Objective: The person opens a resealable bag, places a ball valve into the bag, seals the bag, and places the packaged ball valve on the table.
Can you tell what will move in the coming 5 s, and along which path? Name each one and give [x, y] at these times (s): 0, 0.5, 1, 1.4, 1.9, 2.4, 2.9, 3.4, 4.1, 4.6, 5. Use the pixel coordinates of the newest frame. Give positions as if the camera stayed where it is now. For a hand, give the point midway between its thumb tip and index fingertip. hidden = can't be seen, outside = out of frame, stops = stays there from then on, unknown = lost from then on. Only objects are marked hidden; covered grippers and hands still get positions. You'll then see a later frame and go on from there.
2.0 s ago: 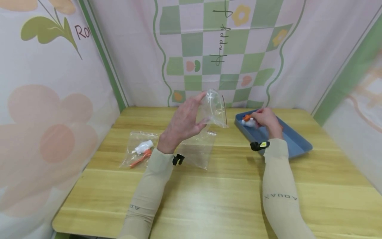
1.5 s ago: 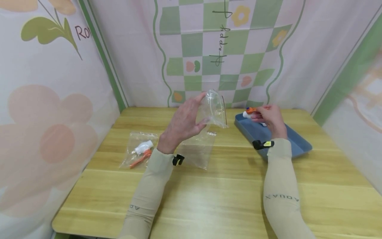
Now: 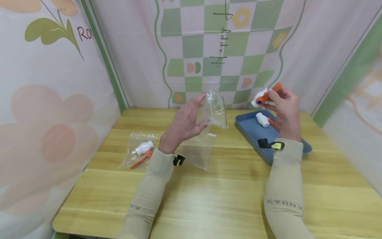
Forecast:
white ball valve with orange handle: [263, 98] [259, 89] [248, 91] [237, 96] [228, 100] [220, 106] [219, 110] [217, 120] [211, 114] [209, 113] [208, 114]
clear resealable bag: [213, 112] [212, 112] [212, 111] [213, 113] [215, 114] [215, 117] [213, 120] [212, 124] [211, 123] stops
left hand: [216, 107] [216, 108] [214, 109] [218, 112] [222, 112] [226, 114] [223, 108] [225, 122] [220, 117] [216, 112] [215, 110]
right hand: [276, 90] [278, 83] [271, 85] [260, 90] [251, 95] [240, 102] [239, 109] [238, 117] [234, 117] [238, 122] [244, 111]

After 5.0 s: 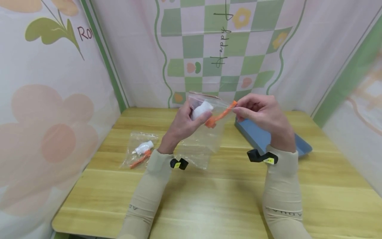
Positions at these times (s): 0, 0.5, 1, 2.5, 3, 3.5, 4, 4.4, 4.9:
white ball valve with orange handle: [208, 114] [223, 142] [220, 143] [203, 147] [208, 149] [207, 150] [213, 150] [210, 148] [208, 150]
clear resealable bag: [209, 123] [218, 129] [219, 130] [207, 136] [210, 138] [209, 138] [212, 138] stops
left hand: [215, 110] [211, 109] [210, 111] [214, 114] [217, 115] stops
right hand: [244, 111] [245, 109] [249, 108] [229, 116] [224, 119] [222, 121] [224, 119] stops

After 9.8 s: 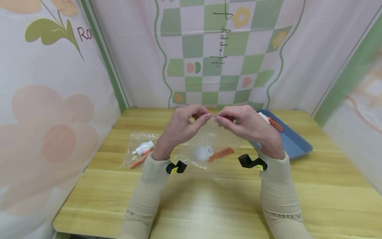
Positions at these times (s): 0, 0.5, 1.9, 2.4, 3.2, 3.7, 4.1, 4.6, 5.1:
white ball valve with orange handle: [209, 155] [216, 156] [218, 156] [212, 156] [210, 157] [209, 156] [214, 155] [217, 155] [210, 155]

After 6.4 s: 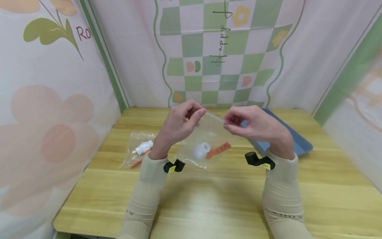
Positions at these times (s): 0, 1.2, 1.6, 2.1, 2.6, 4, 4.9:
white ball valve with orange handle: [207, 151] [205, 154] [204, 154] [206, 154] [217, 153] [222, 155] [223, 154]
clear resealable bag: [208, 138] [206, 139] [205, 139] [207, 139] [216, 140] [220, 142] [220, 141]
left hand: [213, 113] [210, 115] [209, 115] [209, 115] [213, 118] [216, 123] [212, 120]

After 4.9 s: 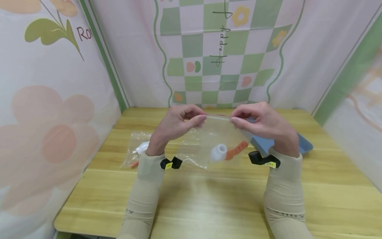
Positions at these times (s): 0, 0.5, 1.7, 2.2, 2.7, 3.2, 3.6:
white ball valve with orange handle: [224, 153] [213, 152] [211, 146] [219, 145] [206, 153] [176, 164] [170, 165]
clear resealable bag: [220, 140] [214, 139] [213, 132] [211, 132] [198, 141] [172, 151] [170, 151]
left hand: [213, 119] [211, 117] [201, 109] [194, 117] [184, 128] [165, 133] [165, 131]
right hand: [240, 124] [239, 125] [252, 121] [239, 114] [216, 120] [194, 129] [191, 129]

